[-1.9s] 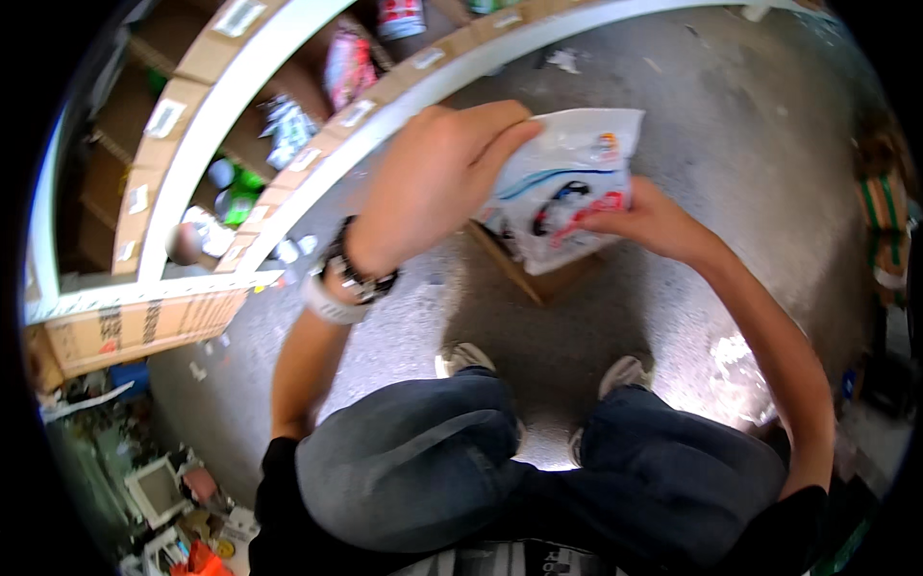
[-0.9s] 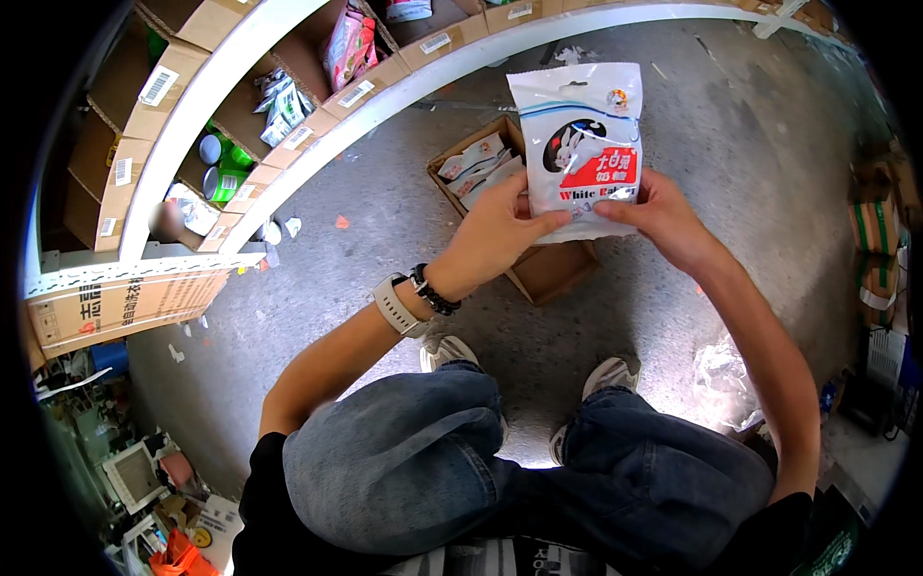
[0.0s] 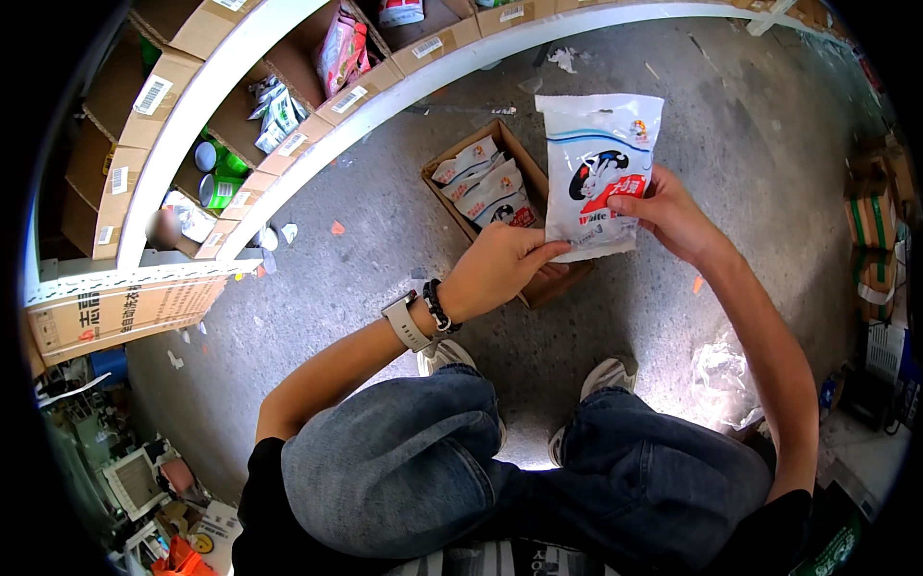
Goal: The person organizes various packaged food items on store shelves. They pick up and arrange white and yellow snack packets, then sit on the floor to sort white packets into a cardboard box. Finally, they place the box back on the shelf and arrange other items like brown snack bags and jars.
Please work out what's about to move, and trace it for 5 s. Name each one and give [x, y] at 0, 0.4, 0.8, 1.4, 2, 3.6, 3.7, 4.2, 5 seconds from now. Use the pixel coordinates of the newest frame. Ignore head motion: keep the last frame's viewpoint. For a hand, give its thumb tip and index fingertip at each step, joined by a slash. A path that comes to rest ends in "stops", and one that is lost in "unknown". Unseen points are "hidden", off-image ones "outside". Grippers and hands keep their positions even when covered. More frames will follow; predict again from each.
White Rabbit candy bag: [597, 176] [594, 174] [592, 177] [592, 179] [577, 204] [573, 215] [576, 215] [550, 233] [524, 231]
left hand: [563, 252]/[565, 250] [556, 259]/[564, 255] [554, 260]/[559, 258] [557, 263]/[562, 249] [512, 167]/[526, 157] [517, 174]/[516, 189] [523, 180]/[519, 187] [532, 225]/[525, 203] [500, 213]/[496, 202]
right hand: [609, 201]/[601, 175] [605, 202]/[598, 173] [603, 203]/[595, 174] [604, 204]/[595, 176] [592, 230]/[583, 203] [587, 244]/[577, 216] [592, 241]/[583, 213] [577, 238]/[567, 214] [608, 219]/[597, 211]

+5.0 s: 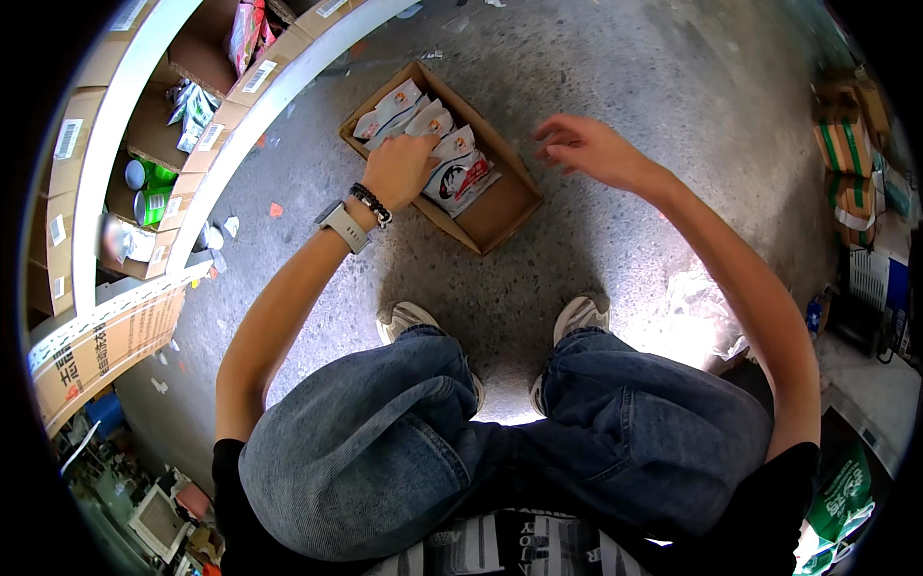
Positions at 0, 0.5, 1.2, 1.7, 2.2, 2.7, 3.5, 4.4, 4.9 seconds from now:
left hand: [435, 159]/[429, 148] [423, 148]/[424, 135] [452, 195]/[456, 172] [422, 201]/[419, 235] [334, 157]/[343, 191] unknown
right hand: [553, 146]/[540, 140] [553, 143]/[542, 137] [537, 151]/[534, 138] [500, 147]/[516, 143] [507, 69]/[539, 81] unknown

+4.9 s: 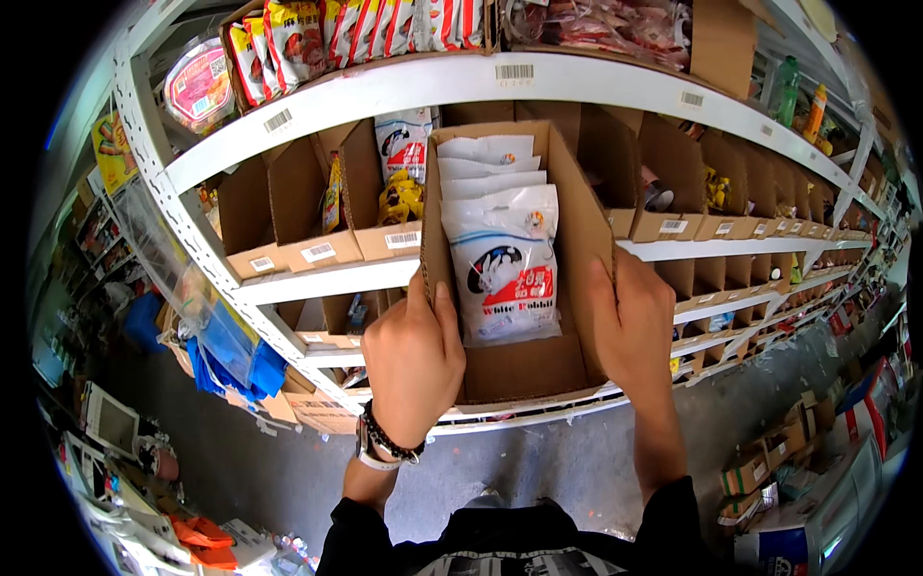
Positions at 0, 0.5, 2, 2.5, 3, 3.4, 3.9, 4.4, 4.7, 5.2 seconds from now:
cardboard box for brown snack packets: [598, 170] [598, 170] [584, 183] [612, 219] [610, 233] [610, 226] [602, 211] [596, 193] stops
red-topped brown snack packet: hidden hidden [578, 188] [578, 188] [578, 188] [593, 264] [584, 223] [617, 179] [624, 191] [496, 300]
left hand: [441, 295]/[422, 278] [451, 199]/[437, 186] [514, 307]/[512, 272] [572, 312]/[551, 274] [559, 310]/[546, 287] [561, 297]/[551, 287] [567, 248]/[550, 262] [572, 202]/[541, 195] [608, 232]/[590, 187] [492, 327]/[484, 292]
right hand: [597, 271]/[602, 246] [561, 185]/[573, 180] [601, 242]/[604, 223] [610, 319]/[614, 306] [607, 346]/[601, 336] [618, 319]/[616, 294] [625, 233]/[608, 212] [669, 159]/[661, 149] [698, 160]/[685, 145] [608, 234]/[585, 201]

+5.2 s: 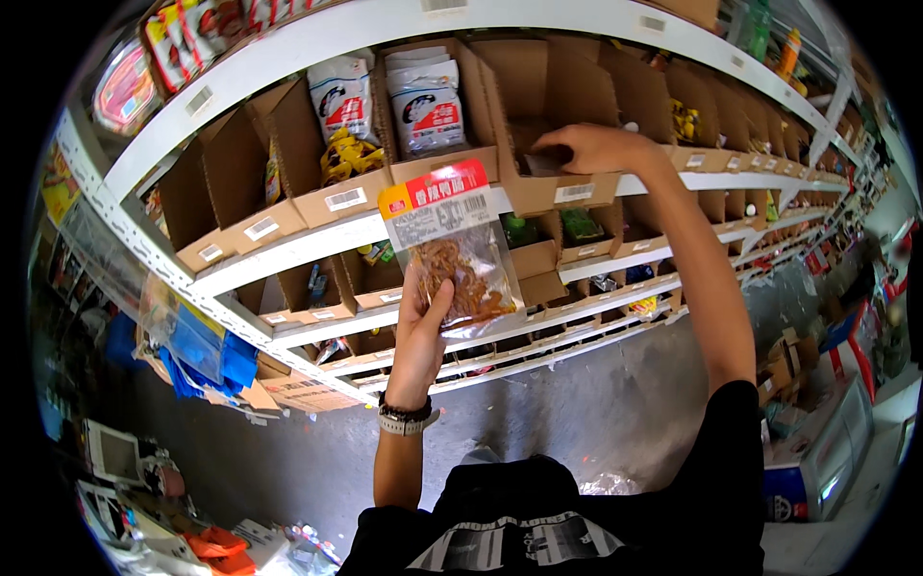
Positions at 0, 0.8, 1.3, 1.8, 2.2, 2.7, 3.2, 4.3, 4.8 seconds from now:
red-topped brown snack packet: [453, 251] [452, 269] [486, 259] [441, 269] [462, 274] [485, 280] [485, 284] [479, 276] [484, 273]
red-topped brown snack packet: [545, 156] [579, 121] [570, 258] [512, 277] [514, 279] [564, 256] hidden hidden hidden
red-topped brown snack packet: hidden hidden hidden hidden hidden hidden hidden [535, 146] [574, 104]
left hand: [448, 280]/[437, 244] [443, 304]/[426, 265] [473, 288]/[475, 257] [496, 316]/[469, 268] [481, 309]/[472, 277] [462, 299]/[470, 274] [484, 315]/[470, 282] [490, 299]/[461, 271] [495, 295]/[475, 271]
right hand: [568, 169]/[540, 137] [603, 96]/[587, 74] [586, 176]/[564, 163] [562, 188]/[555, 162] [548, 288]/[554, 241] [591, 269]/[601, 239] [513, 295]/[522, 263] [551, 154]/[524, 135] [642, 97]/[625, 91]

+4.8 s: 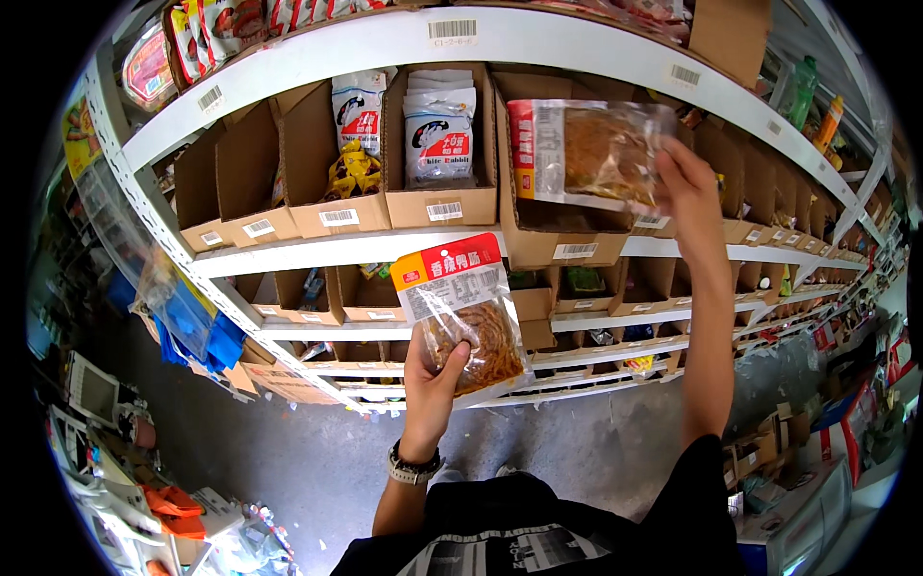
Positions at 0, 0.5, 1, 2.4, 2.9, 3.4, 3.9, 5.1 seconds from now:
red-topped brown snack packet: [588, 154] [542, 275] [432, 316] [450, 314] [460, 301] [420, 314] hidden hidden
red-topped brown snack packet: hidden hidden hidden [540, 205] [629, 150] [489, 315] [408, 327] [436, 355]
left hand: [466, 345]/[452, 315] [472, 339]/[453, 307] [440, 346]/[418, 322] [451, 338]/[421, 305] [465, 329]/[437, 295] [444, 330]/[431, 298] [396, 345]/[359, 309] [448, 401]/[421, 346]
right hand: [662, 156]/[646, 147] [596, 335]/[594, 308] [498, 354]/[520, 316] [557, 198]/[547, 197] [698, 105]/[685, 87] [489, 237]/[478, 226] [431, 330]/[456, 252] [439, 379]/[472, 322]

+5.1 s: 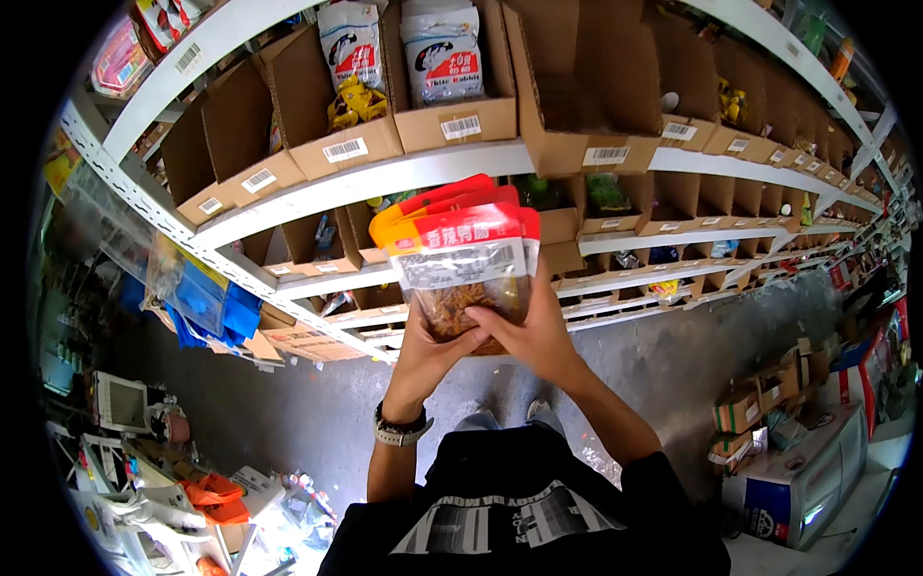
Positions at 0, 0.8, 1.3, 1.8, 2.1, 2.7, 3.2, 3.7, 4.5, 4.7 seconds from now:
red-topped brown snack packet: [466, 281] [421, 264] [432, 240] [464, 216] [452, 229] hidden hidden hidden hidden hidden
red-topped brown snack packet: hidden [545, 120] [594, 36] [631, 145] [552, 219] [487, 248] [609, 180] [594, 35] [593, 77] [596, 76]
left hand: [483, 330]/[447, 275] [458, 308]/[430, 277] [467, 288]/[433, 257] [499, 266]/[456, 220] [477, 279]/[450, 236] [488, 294]/[447, 247] [611, 242]/[561, 152] [593, 68]/[555, 20] [577, 66]/[550, 21] [577, 60]/[549, 13]
right hand: [472, 307]/[501, 240] [581, 133]/[539, 111] [637, 30]/[627, 18] [687, 103]/[663, 46] [559, 167]/[535, 123] [526, 198]/[556, 111] [601, 256]/[640, 168] [593, 80]/[622, 20] [621, 63]/[627, 24] [626, 55]/[622, 27]

